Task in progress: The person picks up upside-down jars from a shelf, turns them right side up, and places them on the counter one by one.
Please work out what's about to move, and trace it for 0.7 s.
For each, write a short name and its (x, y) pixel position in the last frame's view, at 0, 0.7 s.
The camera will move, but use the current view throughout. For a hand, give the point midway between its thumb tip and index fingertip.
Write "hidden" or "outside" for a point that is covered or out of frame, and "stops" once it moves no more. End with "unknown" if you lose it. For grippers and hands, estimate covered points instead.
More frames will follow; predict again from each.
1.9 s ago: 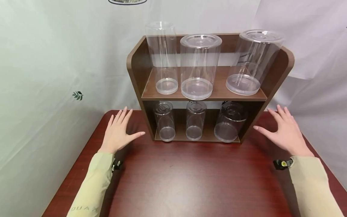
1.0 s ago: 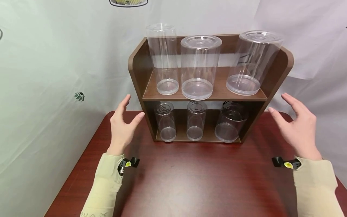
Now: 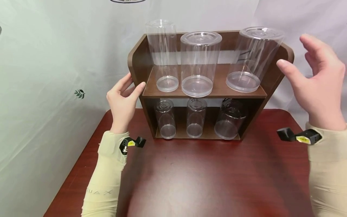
right hand: (292, 47) (264, 32)

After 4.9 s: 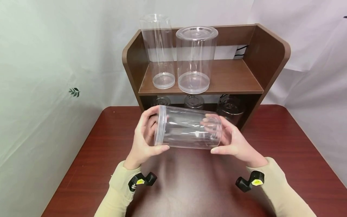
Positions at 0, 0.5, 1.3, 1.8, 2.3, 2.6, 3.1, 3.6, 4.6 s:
wide clear plastic jar: (189, 128) (159, 126) (141, 128) (121, 126) (117, 122) (123, 119) (129, 114) stops
left hand: (160, 126) (148, 121) (128, 125) (106, 125) (104, 120) (111, 114) (119, 108) (119, 108) (107, 95)
right hand: (207, 134) (220, 123) (271, 93) (278, 80) (273, 74) (274, 73) stops

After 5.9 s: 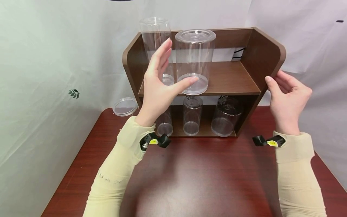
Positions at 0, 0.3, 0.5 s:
left hand: (179, 57) (183, 50) unknown

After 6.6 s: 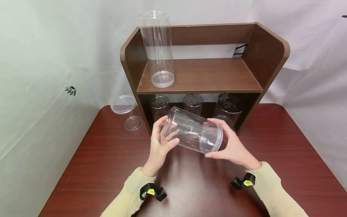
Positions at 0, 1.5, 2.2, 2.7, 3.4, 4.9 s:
wide clear plastic jar: (192, 130) (213, 133) (229, 130) (244, 127) (280, 125) (266, 109)
left hand: (170, 128) (123, 87) (129, 69) (127, 69) stops
right hand: (206, 138) (225, 132) (240, 126) (256, 123) (297, 121) (278, 98)

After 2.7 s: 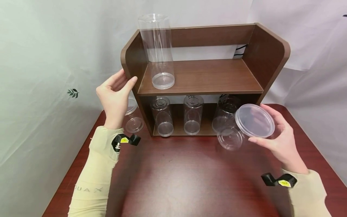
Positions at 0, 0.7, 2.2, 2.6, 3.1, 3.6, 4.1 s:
wide clear plastic jar: (245, 128) (281, 125) (267, 110) stops
right hand: (257, 124) (299, 122) (279, 98) (294, 90) (296, 93) (247, 88) unknown

